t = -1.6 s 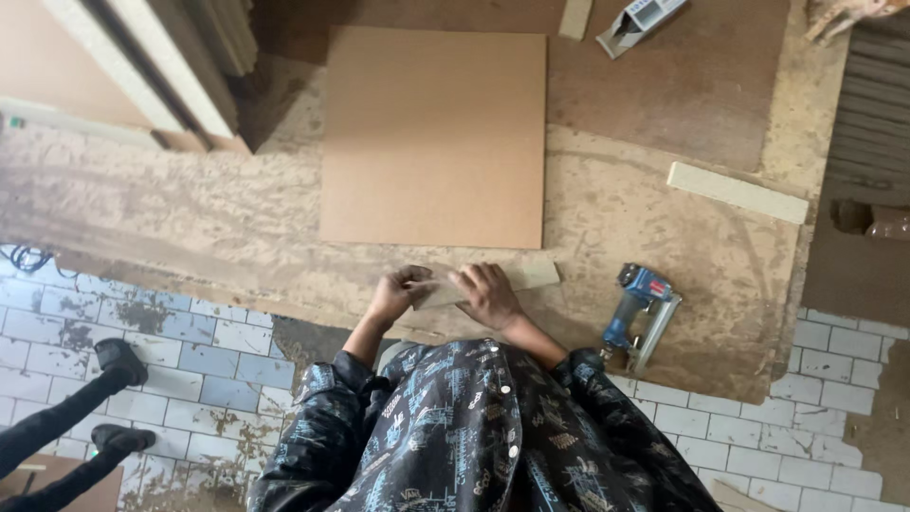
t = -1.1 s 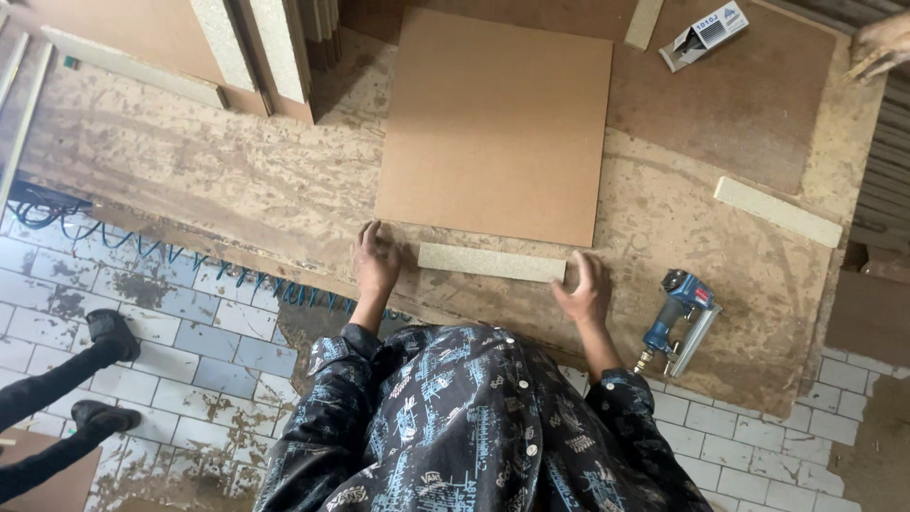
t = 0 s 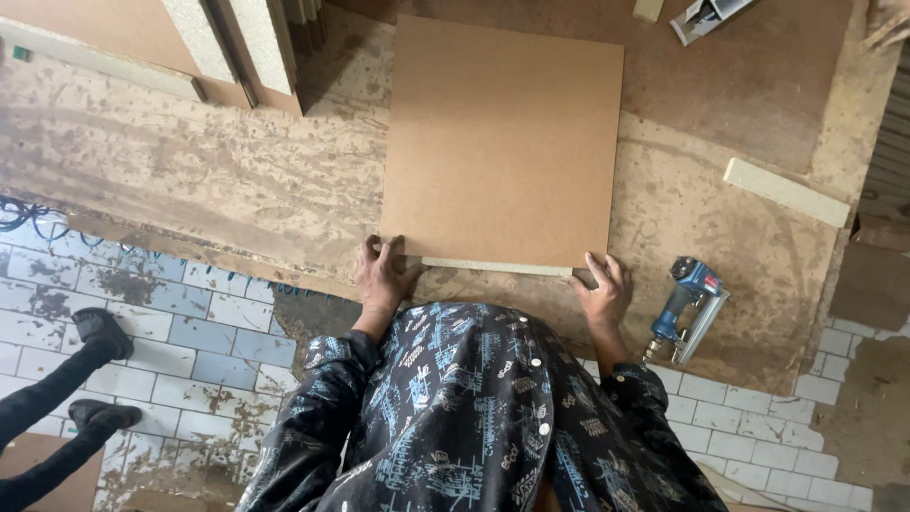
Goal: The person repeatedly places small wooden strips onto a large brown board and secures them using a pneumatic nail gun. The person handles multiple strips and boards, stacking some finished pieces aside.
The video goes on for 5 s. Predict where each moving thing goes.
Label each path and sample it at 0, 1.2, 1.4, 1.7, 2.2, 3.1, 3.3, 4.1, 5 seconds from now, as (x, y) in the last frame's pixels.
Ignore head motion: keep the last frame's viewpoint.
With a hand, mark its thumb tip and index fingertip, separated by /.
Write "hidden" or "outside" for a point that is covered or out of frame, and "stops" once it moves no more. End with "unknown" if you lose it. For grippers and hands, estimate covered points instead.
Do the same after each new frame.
large square brown board: (502, 145) (505, 144) (503, 145) (504, 144) (501, 142) (497, 140) (500, 144) (509, 111) (511, 141)
blue pneumatic nail gun: (687, 306) (687, 306) (687, 306) (693, 298) (577, 281) (561, 274) (607, 272) (697, 310) (692, 318)
pale wooden strip: (786, 192) (786, 192) (786, 192) (786, 192) (786, 192) (786, 192) (786, 192) (786, 192) (762, 176)
left hand: (422, 269)/(399, 238) (419, 263)/(399, 244) (418, 264)/(394, 242) (465, 277)/(455, 240) (485, 266)/(485, 224) (483, 265)/(485, 224) (461, 236)/(443, 195) (454, 207)/(462, 226) (530, 259)/(533, 274)
right hand: (568, 280)/(592, 256) (567, 270)/(591, 256) (591, 273)/(626, 263) (653, 313)/(707, 298) (566, 307)/(570, 300) (557, 299)/(560, 292) (592, 293)/(613, 285) (704, 297)/(730, 293) (764, 168)/(771, 164)

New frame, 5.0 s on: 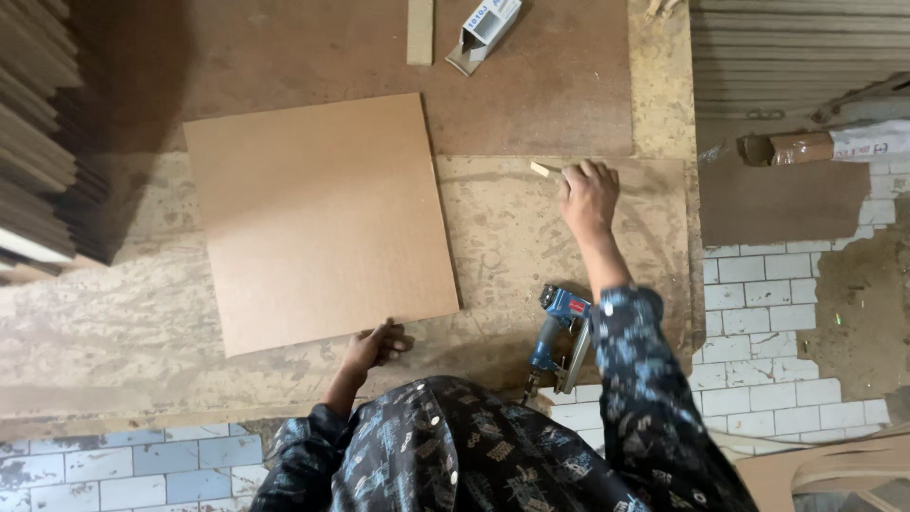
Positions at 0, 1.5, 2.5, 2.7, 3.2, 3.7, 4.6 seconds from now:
blue pneumatic nail gun: (560, 334) (560, 334) (560, 334) (560, 334) (563, 321) (399, 338) (425, 329)
pale wooden strip: (572, 179) (357, 339) hidden hidden hidden hidden hidden
left hand: (387, 322)/(400, 333) (255, 338)/(237, 325) (274, 370)/(230, 352) (272, 372)/(228, 352) (324, 366)/(311, 321) stops
right hand: (562, 175)/(566, 171) (446, 320)/(455, 290) (421, 338)/(436, 323) (419, 341)/(435, 324) (525, 333)/(573, 317) (399, 369)/(402, 355) (427, 360)/(437, 345)

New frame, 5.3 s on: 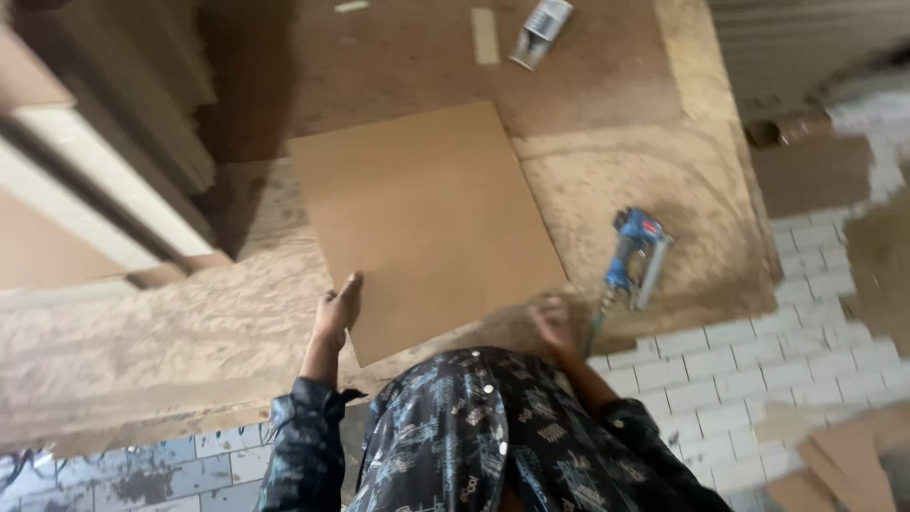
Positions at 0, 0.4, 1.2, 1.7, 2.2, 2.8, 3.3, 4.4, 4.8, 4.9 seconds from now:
large square brown board: (424, 228) (403, 221) (433, 219) stops
bundle of pale wooden strips: hidden hidden hidden hidden hidden (590, 130) (590, 130) (705, 127) (772, 125) (817, 123)
left hand: (352, 272)/(354, 290) (404, 315)/(422, 328) (511, 330)/(506, 333) (720, 333)/(715, 326) (745, 195)/(738, 188) (679, 154)/(665, 147) (665, 150)/(650, 142) (681, 147)/(668, 133) (694, 138)/(691, 129) (689, 148)/(677, 134)
right hand: (535, 297)/(556, 278) (509, 254)/(507, 249) (724, 510)/outside (764, 485)/(760, 485) (842, 420)/(839, 425) (724, 189)/(714, 198) (592, 123)/(590, 133) (653, 109)/(641, 118) (799, 109)/(769, 115) (833, 94)/(799, 101)

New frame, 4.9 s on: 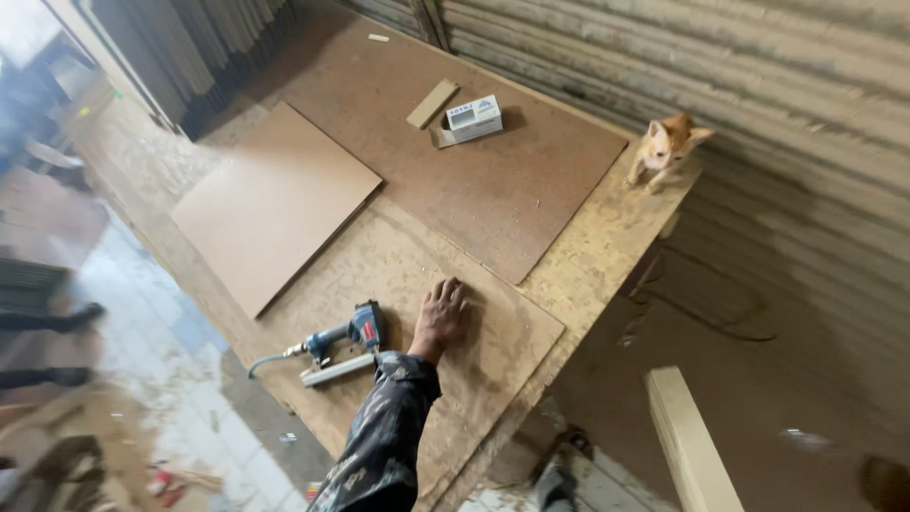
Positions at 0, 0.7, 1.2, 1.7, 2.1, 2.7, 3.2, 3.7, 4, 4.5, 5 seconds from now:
bundle of pale wooden strips: (691, 444) (433, 364) (419, 349) (415, 338) (406, 330) (391, 317) (370, 304) stops
pale wooden strip: hidden hidden hidden hidden hidden hidden hidden hidden hidden (290, 285) (183, 277)
left hand: (466, 311)/(465, 289) outside outside (168, 358)/(154, 335) (172, 290)/(169, 268) (137, 263)/(134, 242) (111, 325)/(98, 302) (127, 315)/(114, 294) (122, 322)/(109, 299) (118, 289)/(108, 267) (151, 257)/(156, 231)
right hand: (735, 429)/(720, 408) (432, 419)/(488, 400) (415, 414)/(462, 396) (401, 402)/(418, 385) (401, 407)/(403, 406) (361, 382)/(386, 367) (332, 364)/(340, 350) (346, 341)/(355, 327) (345, 342)/(354, 329) (285, 319)/(287, 307) (203, 304)/(202, 281)

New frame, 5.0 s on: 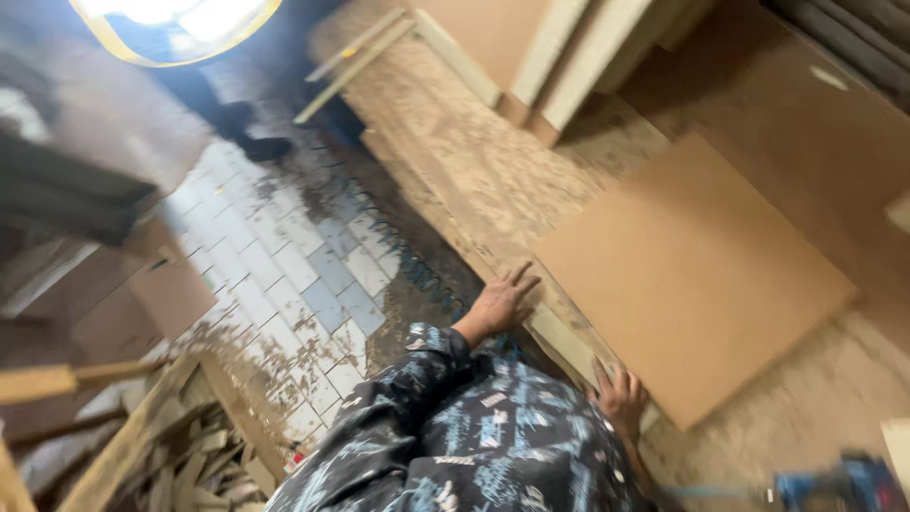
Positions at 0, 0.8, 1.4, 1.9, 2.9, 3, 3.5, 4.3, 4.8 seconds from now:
large square brown board: (692, 277) (692, 277) (700, 270) (691, 276) (695, 276) (694, 275) (695, 266) (686, 260) (685, 260)
blue pneumatic nail gun: (839, 486) (839, 486) (839, 486) (839, 486) (840, 491) (845, 490) (770, 508) (626, 367) (653, 397)
pale wooden strip: (576, 348) (610, 338) (614, 352) (609, 353) hidden hidden hidden hidden hidden
left hand: (530, 310)/(537, 277) (558, 305)/(569, 281) (557, 294)/(561, 268) (558, 304)/(553, 274) (559, 298)/(554, 260) stops
right hand: (586, 381)/(594, 356) (629, 373)/(678, 366) (674, 423)/(713, 421) (660, 417)/(696, 422) (767, 466)/(854, 503) (771, 467)/(843, 499) (734, 489)/(753, 495) (615, 390)/(629, 382) (639, 418)/(645, 419)

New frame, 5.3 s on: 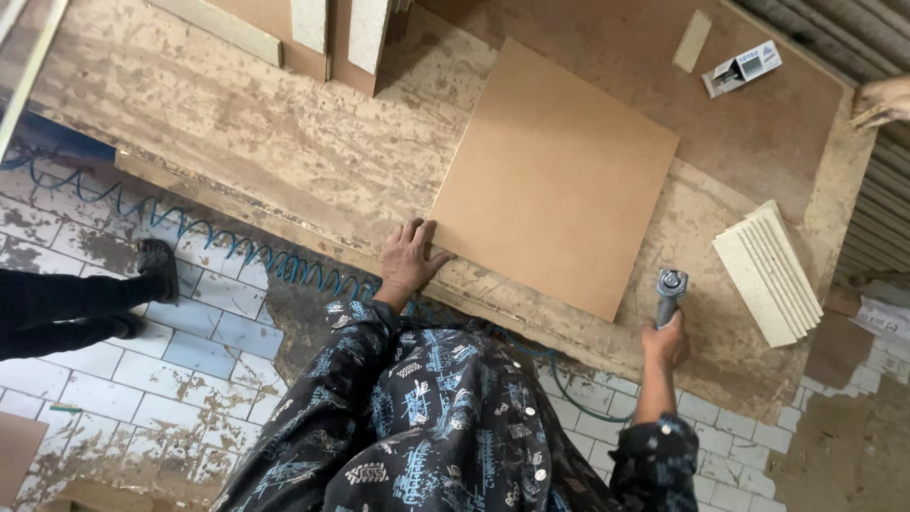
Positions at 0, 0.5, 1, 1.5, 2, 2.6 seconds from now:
large square brown board: (555, 181) (551, 188) (482, 261) (148, 141) outside outside
blue pneumatic nail gun: (668, 296) (688, 306) stops
left hand: (452, 255)/(431, 219) (433, 212)/(430, 210) (269, 288)/(279, 283) (52, 186)/(44, 159) outside (457, 143)/(427, 101)
right hand: (645, 315)/(671, 304) (606, 281)/(624, 274) (662, 275)/(646, 262) (367, 189)/(364, 203) (392, 194)/(381, 189) (658, 350)/(662, 348)

